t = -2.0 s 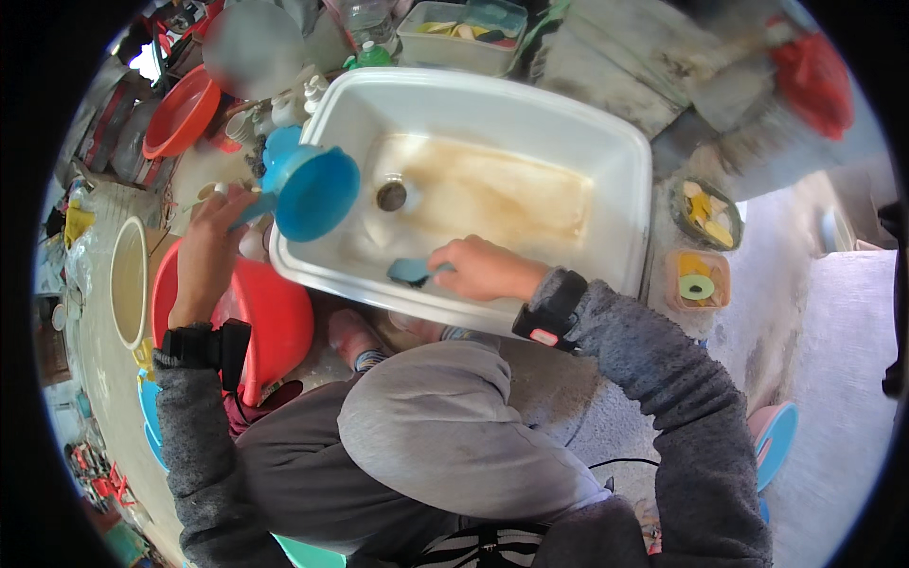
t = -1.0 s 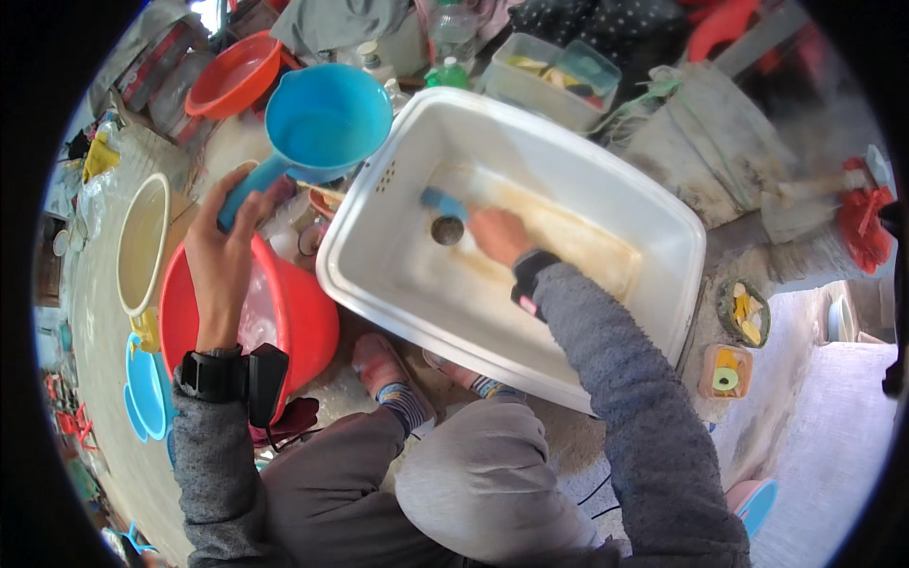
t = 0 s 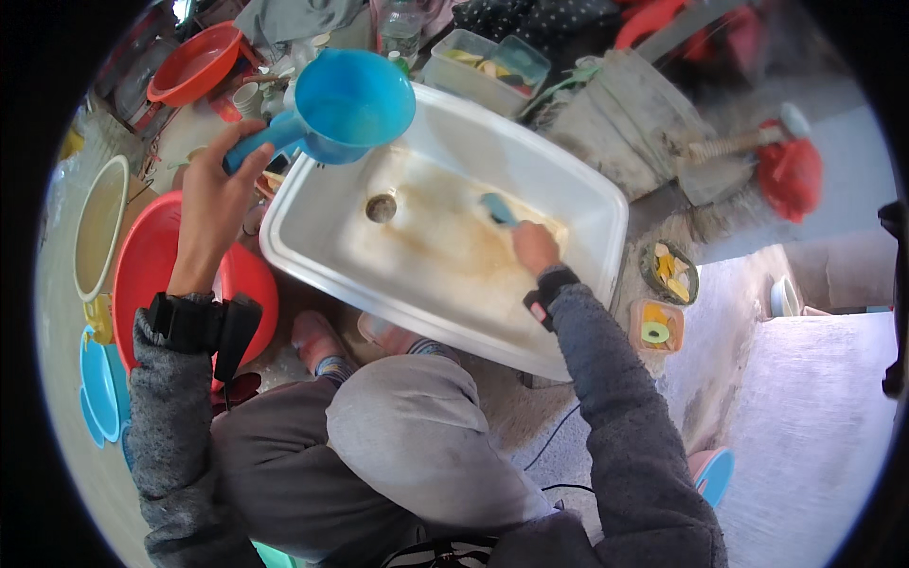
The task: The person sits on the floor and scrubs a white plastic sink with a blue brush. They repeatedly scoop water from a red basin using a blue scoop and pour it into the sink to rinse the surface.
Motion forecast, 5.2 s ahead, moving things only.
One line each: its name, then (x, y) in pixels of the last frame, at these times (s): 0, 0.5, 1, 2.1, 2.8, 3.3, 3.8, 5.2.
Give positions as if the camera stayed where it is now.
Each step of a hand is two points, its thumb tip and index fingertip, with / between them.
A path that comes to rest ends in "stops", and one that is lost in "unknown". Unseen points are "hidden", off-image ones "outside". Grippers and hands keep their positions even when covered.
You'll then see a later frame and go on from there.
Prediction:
blue plastic water scoop: (351, 105) (389, 77) (376, 99) (350, 118) (331, 132) (322, 138) (335, 126) (275, 146)
blue scrub brush: (498, 209) (490, 271) (510, 267) (476, 290) (529, 293) (460, 233) (458, 256) (365, 245)
left hand: (264, 146)/(260, 129) (277, 115)/(278, 97) (269, 147)/(267, 129) (255, 150)/(255, 140) (241, 164)/(243, 159) (238, 171)/(239, 165) (247, 164)/(247, 159) (198, 208)/(191, 185)
right hand: (514, 232)/(518, 238) (518, 285)/(523, 285) (540, 280)/(545, 279) (526, 294)/(529, 290) (517, 285)/(528, 285) (442, 199)/(457, 207) (428, 215)/(447, 222) (402, 236)/(396, 235)

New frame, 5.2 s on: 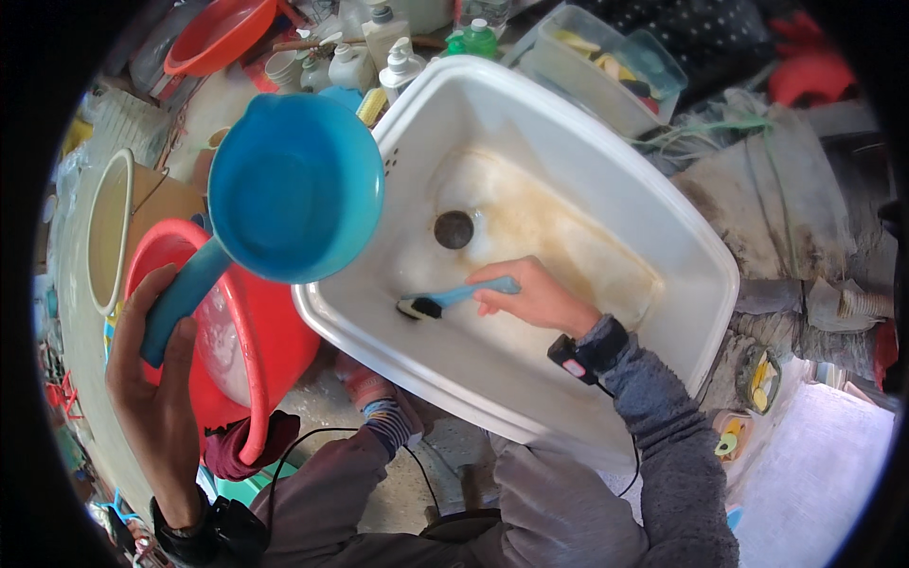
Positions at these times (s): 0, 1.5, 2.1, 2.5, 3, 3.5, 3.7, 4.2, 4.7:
blue plastic water scoop: (293, 189) (303, 168) (317, 173) (351, 157) (390, 192) (261, 261) (331, 236) (253, 308) (206, 315)
blue scrub brush: (432, 301) (468, 199) (514, 211) (523, 246) (589, 290) (618, 323) (545, 287) (590, 342) (511, 282)
left hand: (182, 320)/(166, 276) (169, 312)/(158, 274) (178, 310)/(169, 272) (194, 306)/(176, 254) (218, 321)/(188, 256) (185, 334)/(155, 268) (196, 322)/(170, 240) (182, 346)/(153, 277) (160, 341)/(129, 269)
right hand: (482, 297)/(474, 290) (509, 246)/(510, 220) (550, 267)/(554, 249) (556, 284)/(560, 261) (605, 325)/(605, 312) (648, 338)/(645, 321) (584, 316)/(582, 302) (620, 348)/(620, 340) (558, 297)/(559, 282)

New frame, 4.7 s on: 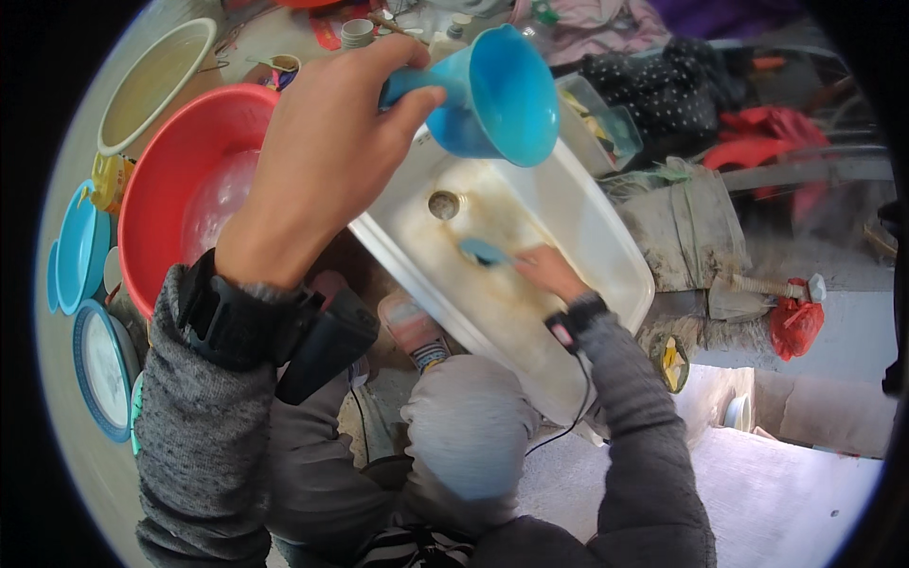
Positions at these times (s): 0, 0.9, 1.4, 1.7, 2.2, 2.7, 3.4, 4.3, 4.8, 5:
blue plastic water scoop: (491, 98) (488, 106) (542, 121) (527, 110) (547, 118) (547, 120) (532, 95) (516, 61) (525, 66) (524, 65)
blue scrub brush: (483, 251) (550, 297) (457, 228) (541, 256) (477, 236) (489, 232) (490, 209) (459, 177) (404, 235) (413, 228)
left hand: (434, 90)/(422, 55) (415, 92)/(409, 63) (472, 105)/(454, 79) (461, 98)/(443, 71) (465, 99)/(451, 72) (459, 104)/(448, 78) (450, 96)/(431, 70) (406, 73)/(393, 51) (413, 77)/(400, 54) (414, 74)/(401, 51)
right hand: (517, 268)/(518, 261) (573, 307)/(582, 307) (486, 256)/(495, 260) (544, 282)/(548, 301) (495, 267)/(502, 281) (501, 264)/(506, 277) (489, 242)/(491, 253) (480, 202)/(483, 211) (450, 249)/(454, 250) (457, 243)/(461, 243)

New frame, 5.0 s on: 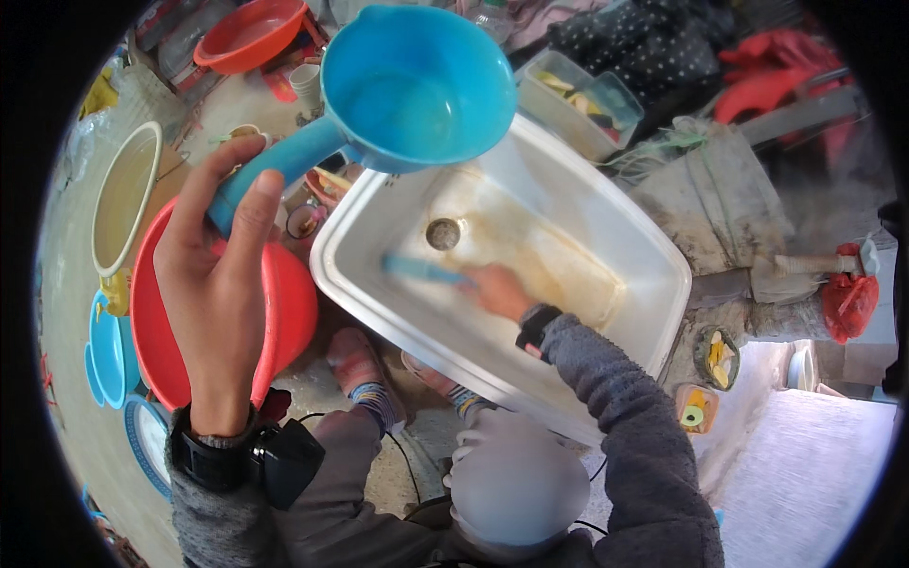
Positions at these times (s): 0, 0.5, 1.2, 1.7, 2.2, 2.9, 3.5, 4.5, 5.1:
blue plastic water scoop: (416, 88) (417, 96) (434, 109) (465, 108) (475, 124) (473, 130) (488, 135) (489, 122) (484, 118)
blue scrub brush: (415, 268) (425, 238) (442, 279) (478, 238) (454, 250) (516, 326) (570, 331) (545, 330) (576, 311)
left hand: (275, 177)/(264, 146) (273, 179)/(262, 150) (293, 171)/(282, 146) (316, 170)/(301, 138) (321, 179)/(307, 146) (322, 177)/(305, 136) (336, 189)/(318, 148) (330, 172)/(318, 133) (309, 177)/(301, 132)
right hand: (463, 274)/(469, 271) (460, 268)/(470, 264) (494, 290)/(504, 283) (519, 263)/(528, 258) (506, 258)/(508, 245) (539, 285)/(536, 275) (583, 292)/(581, 282) (563, 293)/(564, 277) (601, 332)/(607, 354)

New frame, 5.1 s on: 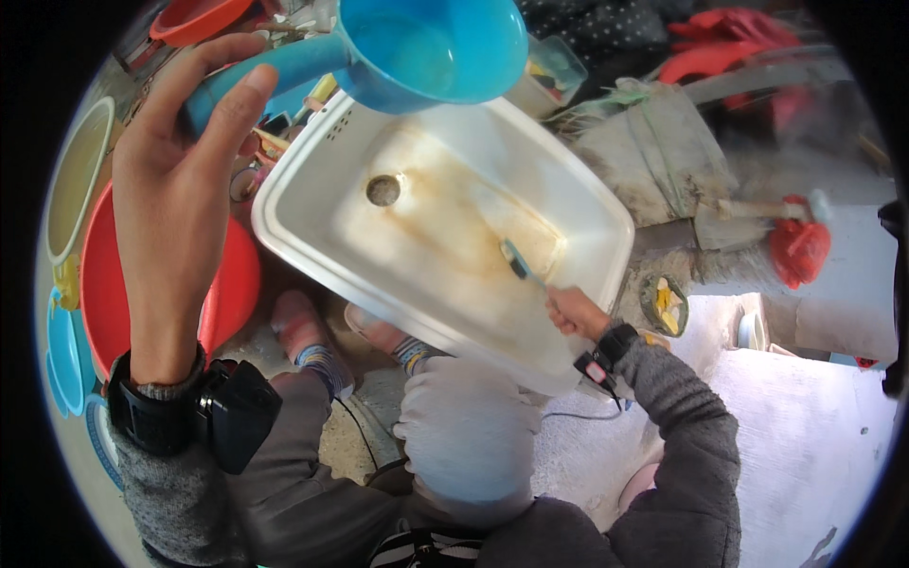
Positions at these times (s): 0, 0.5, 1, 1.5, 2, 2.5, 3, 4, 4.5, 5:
blue plastic water scoop: (429, 41) (407, 16) (436, 27) (462, 29) (446, 26) (440, 23) (410, 14) outside outside (395, 4)
blue scrub brush: (518, 261) (399, 206) (519, 265) (540, 248) (546, 260) (554, 250) (463, 200) (400, 146) (386, 194) (374, 224)
left hand: (264, 88)/(259, 59) (234, 77)/(234, 50) (271, 65)/(270, 41) (304, 60)/(295, 43) (276, 68)/(274, 47) (277, 72)/(276, 56) (246, 74)/(245, 59) (216, 83)/(212, 69) (230, 82)/(225, 67) (240, 82)/(234, 62)
right hand: (545, 282)/(552, 304) (429, 232)/(448, 252) (529, 287)/(524, 294) (532, 266)/(527, 261) (535, 277)/(530, 268) (538, 263)/(534, 251) (475, 230)/(473, 220) (417, 170)/(420, 169) (414, 215)/(415, 209) (415, 235)/(415, 226)

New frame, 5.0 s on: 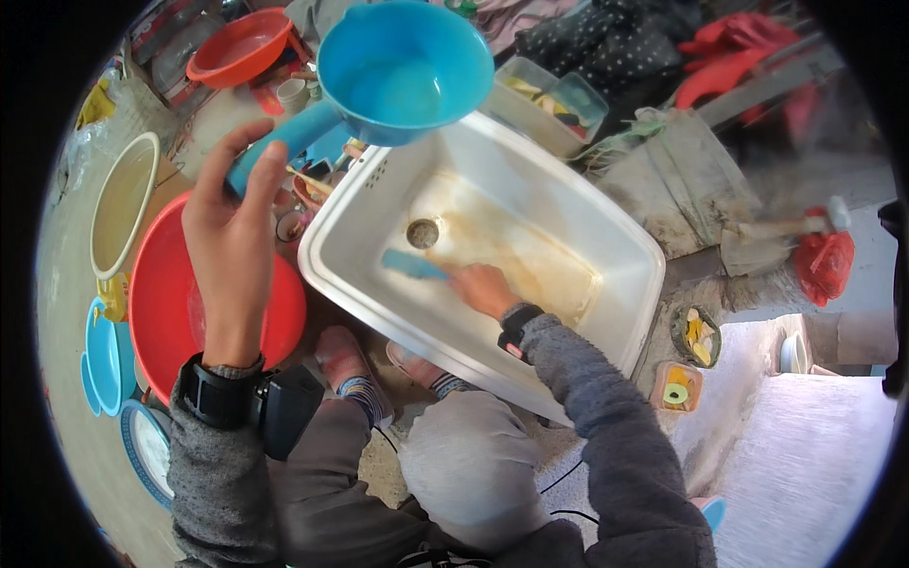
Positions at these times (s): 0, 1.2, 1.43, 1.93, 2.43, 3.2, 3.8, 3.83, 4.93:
blue plastic water scoop: (403, 72) (388, 85) (387, 77) (400, 87) (400, 84) (363, 71) (237, 73) (216, 84) (225, 320)
blue scrub brush: (413, 266) (435, 233) (456, 231) (424, 243) (343, 277) (352, 254) (396, 211) (403, 215) (408, 235)
left hand: (277, 149)/(271, 129) (266, 160)/(261, 138) (269, 157)/(265, 135) (277, 152)/(272, 132) (279, 153)/(274, 135) (252, 153)/(249, 137) (158, 178)/(160, 162) (140, 193)/(142, 178) (176, 328)/(177, 330)
right hand: (452, 276)/(453, 267) (460, 264)/(469, 263) (477, 262)/(490, 261) (460, 265)/(474, 279) (403, 291)/(419, 285) (406, 264)/(423, 259) (437, 244)/(457, 245) (444, 248)/(464, 249) (456, 272)/(477, 274)

